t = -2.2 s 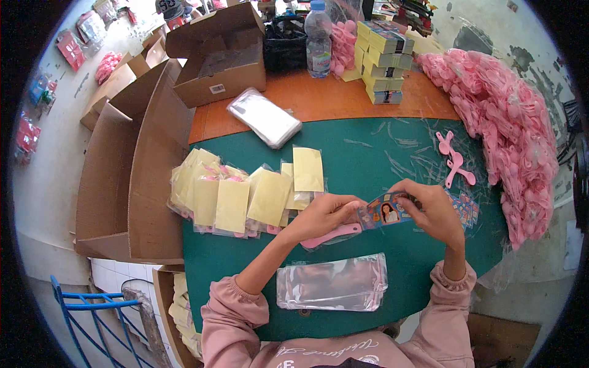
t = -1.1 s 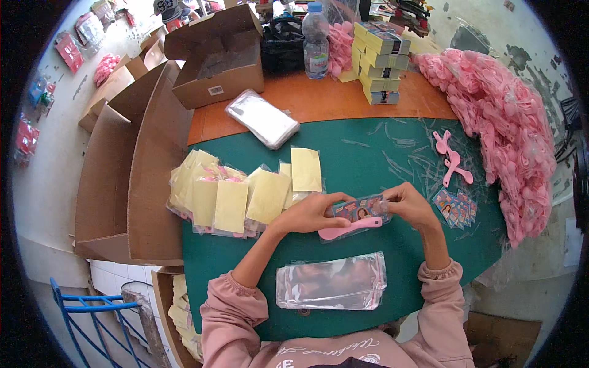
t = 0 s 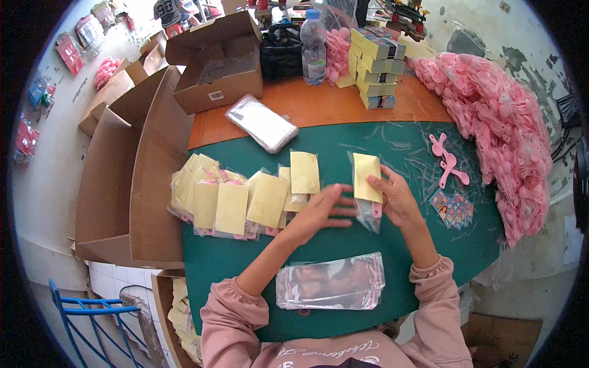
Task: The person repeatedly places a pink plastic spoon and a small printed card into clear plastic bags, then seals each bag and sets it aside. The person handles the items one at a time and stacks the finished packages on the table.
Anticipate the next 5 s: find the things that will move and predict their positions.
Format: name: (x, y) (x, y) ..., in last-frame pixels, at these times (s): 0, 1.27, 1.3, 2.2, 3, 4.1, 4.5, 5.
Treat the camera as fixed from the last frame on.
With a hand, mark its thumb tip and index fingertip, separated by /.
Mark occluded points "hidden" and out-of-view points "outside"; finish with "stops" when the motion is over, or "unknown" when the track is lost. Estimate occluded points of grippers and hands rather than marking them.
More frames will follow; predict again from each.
clear plastic bag: (367, 191) (362, 178) (360, 177) (350, 187) (389, 161) (348, 198) (343, 194) (344, 195)
pink plastic spoon: (375, 208) (367, 188) (366, 187) hidden (389, 168) (353, 201) stops
printed card with yellow back: (367, 178) (368, 159) (367, 158) (351, 173) (405, 158) (345, 179) (337, 175) (339, 179)
left hand: (344, 195)/(348, 190) (338, 199)/(343, 189) (339, 201)/(344, 192) (335, 203)/(329, 188) (348, 208)/(352, 206) (341, 203)/(346, 199) (337, 202)/(338, 197) (336, 202)/(337, 200)
right hand: (368, 178)/(367, 167) (374, 156)/(376, 148) (372, 156)/(374, 149) (341, 223)/(345, 217) (422, 158)/(425, 151) (369, 234)/(371, 217) (434, 192)/(431, 185) (360, 211)/(360, 205)

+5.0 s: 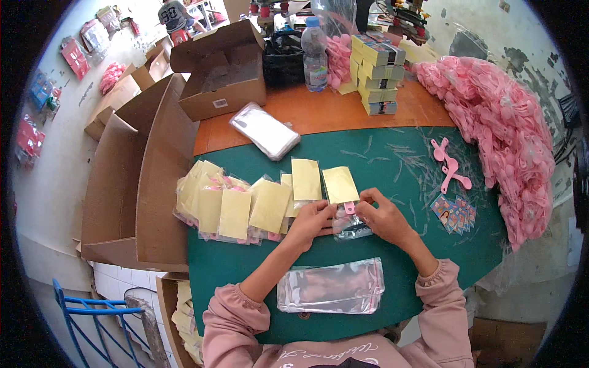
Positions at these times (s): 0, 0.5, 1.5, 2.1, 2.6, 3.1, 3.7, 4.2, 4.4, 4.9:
clear plastic bag: (345, 201) (350, 196) (343, 192) (343, 194) (318, 185) (287, 183) stops
pink plastic spoon: (350, 207) (356, 208) (354, 207) (352, 210) (320, 205) (284, 206) stops
printed card with yellow back: (341, 185) (345, 187) (341, 187) (341, 187) (317, 178) (288, 179) stops
clear plastic bag: hidden hidden hidden hidden (330, 284) (332, 284) (335, 276) (335, 279) (343, 260) (337, 267)
pink plastic spoon: (450, 173) (450, 173) (450, 173) (450, 173) (450, 173) (467, 164) (406, 224) (380, 265) (400, 236) (380, 263)
left hand: (337, 208)/(338, 206) (335, 216)/(336, 201) (341, 217)/(336, 216) (335, 209)/(327, 206) (307, 204)/(308, 188) (356, 273)/(355, 257) (355, 269)/(360, 258) (350, 268)/(352, 264) (356, 254)/(355, 248) (357, 257)/(359, 257)
right hand: (360, 217)/(360, 210) (365, 215)/(367, 209) (366, 201)/(366, 204) (363, 201)/(367, 201) (401, 185)/(402, 181) (466, 172)/(470, 169) (432, 212)/(435, 200) (393, 247)/(399, 237) (421, 225)/(431, 214) (393, 250)/(404, 241)

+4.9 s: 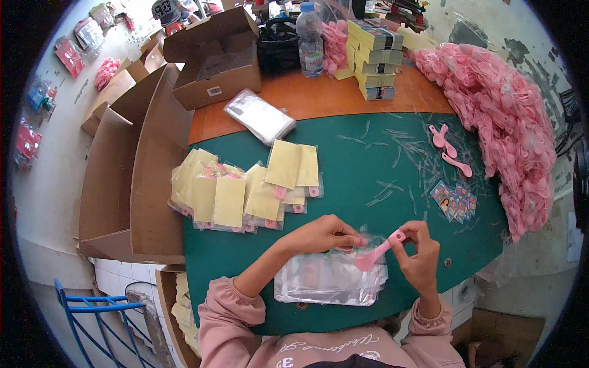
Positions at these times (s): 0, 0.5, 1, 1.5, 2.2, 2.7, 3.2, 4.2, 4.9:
clear plastic bag: (336, 256) (345, 239) (359, 220) (352, 203) (348, 202) (349, 216) (361, 226) (375, 194) (346, 181)
pink plastic spoon: (379, 251) (394, 226) (373, 221) (336, 224) (335, 219) (350, 222) (348, 237) (371, 200) (353, 190)
printed card with yellow back: (442, 194) (442, 194) (445, 196) (447, 198) (459, 171) (391, 207) (383, 218) (369, 188) (346, 165)
left hand: (356, 245)/(358, 245) (358, 240)/(363, 229) (361, 221)/(368, 220) (346, 192)/(359, 193) (351, 191)/(359, 195) (359, 206)/(363, 207) (367, 215)/(374, 202) (344, 210)/(351, 185) (337, 201)/(342, 193)
right hand: (393, 238)/(404, 229) (421, 215)/(435, 209) (402, 210)/(410, 201) (451, 201)/(457, 189) (475, 172)/(474, 163) (410, 192)/(401, 185) (384, 211)/(385, 201) (391, 185)/(395, 183) (356, 190)/(351, 172)

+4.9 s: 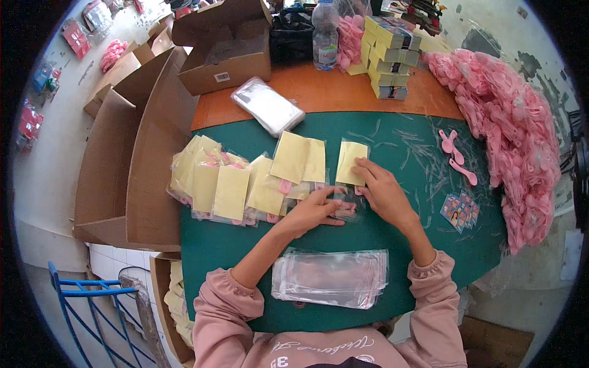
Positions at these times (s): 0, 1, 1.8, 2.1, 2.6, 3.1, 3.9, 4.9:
clear plastic bag: (351, 179) (347, 181) (348, 181) (355, 186) (349, 176) (351, 177) (302, 164) (302, 164)
pink plastic spoon: (358, 190) hidden (358, 191) (364, 193) (361, 197) (363, 199) (308, 190) (308, 190)
printed card with yellow back: (352, 163) (348, 165) (348, 166) (353, 170) (349, 172) (352, 174) (303, 160) (303, 160)
pink plastic spoon: (464, 171) (464, 171) (464, 171) (464, 171) (464, 171) (464, 171) (459, 173) (413, 232)
clear plastic bag: hidden hidden hidden hidden hidden (330, 278) (332, 272) (340, 259)
left hand: (340, 199)/(345, 191) (336, 196)/(332, 180) (338, 201)/(340, 182) (338, 200)/(346, 195) (336, 202)/(331, 198) (339, 200)/(337, 192) (352, 258)/(350, 247) (352, 259)/(356, 245)
right hand: (360, 189)/(356, 170) (342, 215)/(343, 210) (389, 203)/(389, 178) (371, 203)/(370, 194) (365, 197)/(367, 198) (368, 196)/(367, 185) (457, 169)/(463, 167) (428, 218)/(420, 220)

